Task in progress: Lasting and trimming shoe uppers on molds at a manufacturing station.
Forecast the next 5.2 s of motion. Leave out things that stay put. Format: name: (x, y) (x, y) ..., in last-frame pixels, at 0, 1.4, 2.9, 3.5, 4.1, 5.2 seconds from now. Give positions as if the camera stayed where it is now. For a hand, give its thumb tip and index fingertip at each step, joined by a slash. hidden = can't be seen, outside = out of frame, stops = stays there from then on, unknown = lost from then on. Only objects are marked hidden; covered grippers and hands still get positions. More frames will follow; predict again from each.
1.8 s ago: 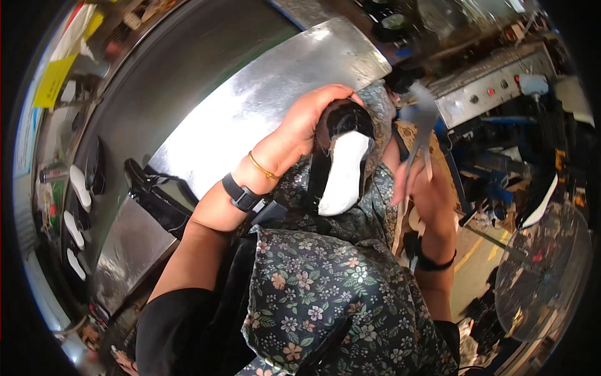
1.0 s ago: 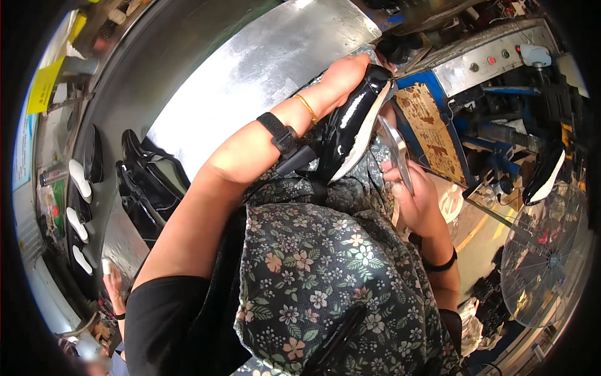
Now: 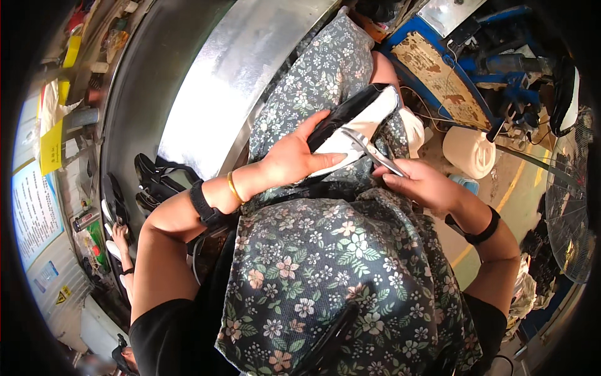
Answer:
metal lasting pliers: (371, 152) (374, 153) (346, 20) (291, 24) (256, 31) (256, 31)
black patent shoe on a last: (352, 127) (355, 129) (264, 66) (237, 60) stops
black patent shoe on a last: (564, 97) (564, 97) (564, 97) (564, 97) hidden outside
left hand: (336, 163)/(324, 121) (334, 155)/(331, 117) (269, 128)/(238, 84) (259, 146)/(259, 125) (327, 120)/(335, 105) (224, 95)/(202, 84)
right hand: (386, 179)/(380, 182) (384, 179)/(393, 171) (341, 66)/(344, 63) (494, 64)/(502, 48) (551, 104)/(579, 112) outside

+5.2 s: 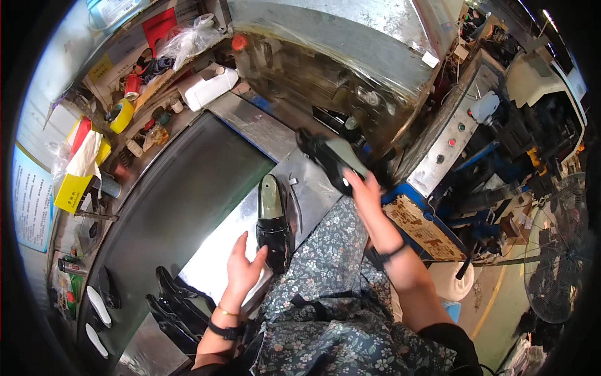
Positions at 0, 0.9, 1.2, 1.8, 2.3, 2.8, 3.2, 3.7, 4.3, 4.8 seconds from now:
black patent shoe on a last: (273, 224) (514, 195) (535, 203) (537, 208) (538, 202) (536, 201) (538, 208) (532, 200) hidden hidden
black patent shoe on a last: (333, 162) (311, 112) stops
black patent shoe on a last: (186, 296) (186, 296) (186, 296) (186, 296) (186, 296) (186, 296) (186, 296) (186, 296) (195, 304) (309, 285)
left hand: (264, 251)/(245, 234) (346, 282)/(351, 258) (323, 285)/(326, 268) (322, 290)/(327, 276) (322, 290)/(327, 276) (322, 289)/(327, 275) (325, 284)/(330, 271) (313, 282)/(316, 272) (176, 276)/(161, 277) (298, 317)/(320, 315)
right hand: (348, 172)/(348, 168) (495, 231)/(512, 206) (525, 206)/(537, 193) (525, 208)/(534, 191) (529, 201)/(537, 184) (528, 202)/(537, 189) (535, 208)/(539, 195) (513, 207)/(528, 196) unknown

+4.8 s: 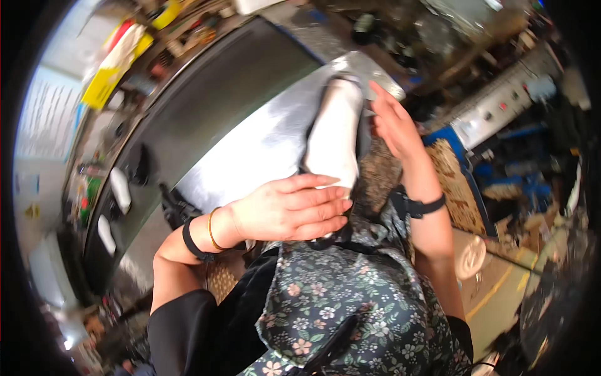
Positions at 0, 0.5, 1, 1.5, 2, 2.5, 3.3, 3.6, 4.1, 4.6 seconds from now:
black patent shoe on a last: (333, 146) (381, 169) (375, 176) (376, 176) (378, 181) (373, 180) (364, 167) (365, 168) (372, 166) (355, 140)
left hand: (310, 208)/(334, 209) (379, 150)/(380, 119) (379, 140)/(380, 123) (381, 144)/(378, 126) (380, 147)/(376, 127) (379, 146)/(377, 127) (364, 119)/(350, 127) (350, 151)/(337, 162) (343, 165)/(332, 171) (344, 172)/(345, 154)
right hand: (380, 102)/(373, 91) (386, 143)/(391, 128) (395, 182)/(386, 175) (376, 162)/(383, 169) (384, 213)/(388, 196) (371, 193)/(378, 195) (370, 162)/(376, 151) (371, 163)/(375, 151) (377, 166)/(386, 152) (385, 147)/(380, 130)

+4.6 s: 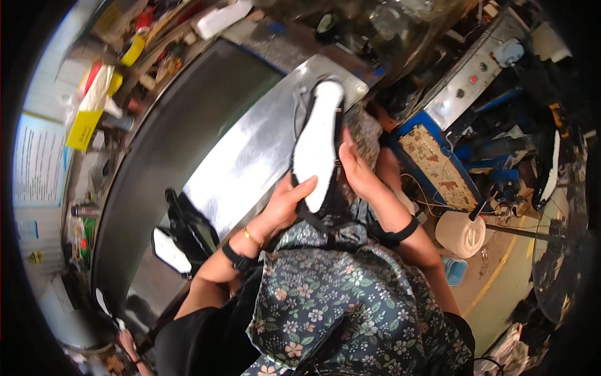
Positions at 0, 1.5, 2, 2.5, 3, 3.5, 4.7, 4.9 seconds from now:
black patent shoe on a last: (547, 167) (346, 213) (335, 57) (344, 46) stops
black patent shoe on a last: (317, 146) (255, 147) (256, 148) (442, 134) (555, 162) (561, 165) hidden hidden
left hand: (313, 179)/(314, 160) (313, 181)/(304, 154) (257, 137)/(243, 127) (338, 178)/(342, 149) (309, 181)/(312, 168) (333, 197)/(336, 183) (182, 205)/(171, 211) (189, 196)/(178, 187)
right hand: (351, 146)/(346, 130) (370, 206)/(359, 189) (328, 73)/(339, 62) (442, 167)/(458, 129) (546, 170)/(560, 154) (547, 169)/(558, 149) unknown

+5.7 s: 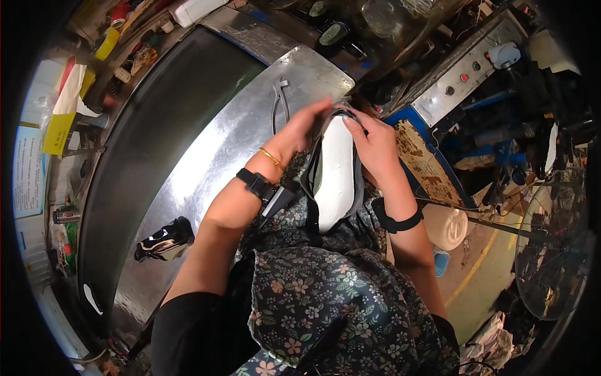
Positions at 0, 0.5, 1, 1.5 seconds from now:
black patent shoe on a last: (335, 171) (341, 173) (338, 180) (333, 185)
left hand: (332, 95)/(347, 105) (340, 111)/(352, 113) (345, 141)/(341, 117) (333, 146)/(331, 126)
right hand: (350, 119)/(350, 109) (350, 123)/(348, 116) (346, 131)/(345, 117) (352, 156)/(328, 169)

